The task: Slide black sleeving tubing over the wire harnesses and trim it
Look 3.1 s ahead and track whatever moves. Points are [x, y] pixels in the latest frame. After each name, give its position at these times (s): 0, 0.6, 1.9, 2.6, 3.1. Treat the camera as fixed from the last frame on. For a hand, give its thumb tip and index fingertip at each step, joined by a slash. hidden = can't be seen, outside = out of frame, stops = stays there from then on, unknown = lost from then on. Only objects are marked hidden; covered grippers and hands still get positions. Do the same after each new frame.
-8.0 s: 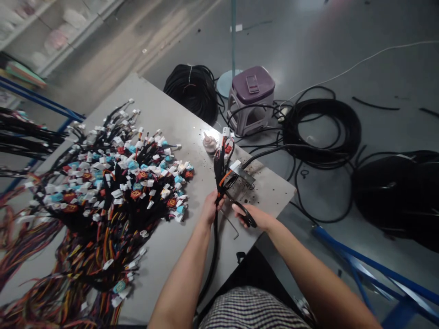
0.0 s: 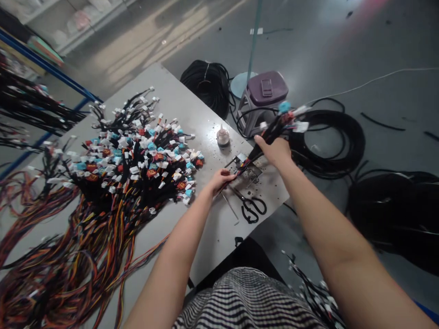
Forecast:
thin L-shaped metal rod: [231, 209] [224, 203] [241, 193] hidden hidden
black sleeving tubing: [298, 157] [298, 157] [298, 157] [298, 157] [266, 149]
left hand: [236, 176]/[233, 176] [236, 176]/[237, 174] [236, 174]/[234, 181] [232, 167]/[232, 182] [234, 170]/[233, 184]
right hand: [260, 138]/[266, 147] [229, 211]/[228, 209] [251, 176]/[248, 183] [242, 181]/[245, 182] [257, 160]/[252, 159]

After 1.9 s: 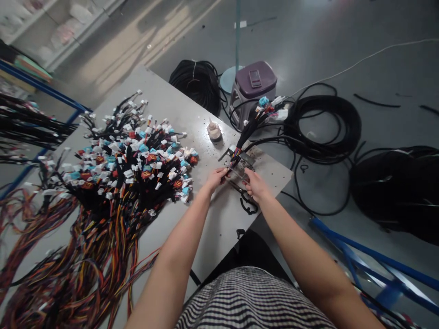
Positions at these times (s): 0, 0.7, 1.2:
right hand: [244, 167]/[243, 174] [236, 173]/[239, 174] [249, 151]/[245, 151]

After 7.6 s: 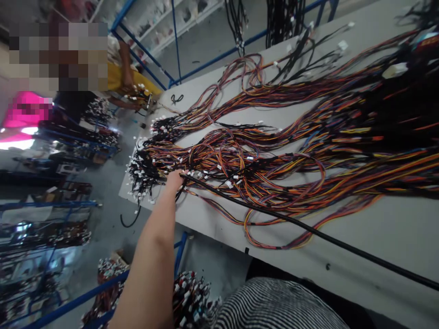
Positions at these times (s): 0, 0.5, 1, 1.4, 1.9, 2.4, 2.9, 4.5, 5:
wire harness with blue, red and white connectors: [274, 215] [411, 242] outside hidden hidden hidden hidden hidden hidden
black sleeving tubing: [322, 236] outside outside hidden hidden hidden hidden hidden hidden

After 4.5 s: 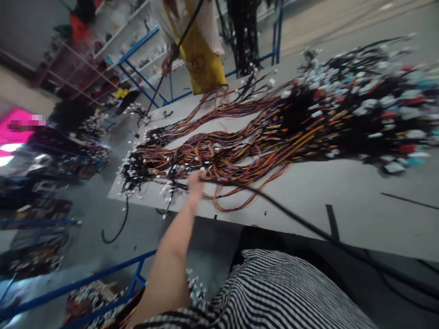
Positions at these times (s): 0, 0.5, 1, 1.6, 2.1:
black sleeving tubing: hidden hidden outside [411, 320] [415, 320]

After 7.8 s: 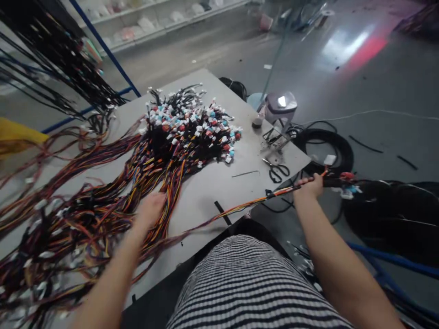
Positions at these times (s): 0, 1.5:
wire harness with orange band and mixed connectors: [264, 198] [264, 142]
right hand: [313, 174]/[313, 178] [250, 187]/[245, 187]

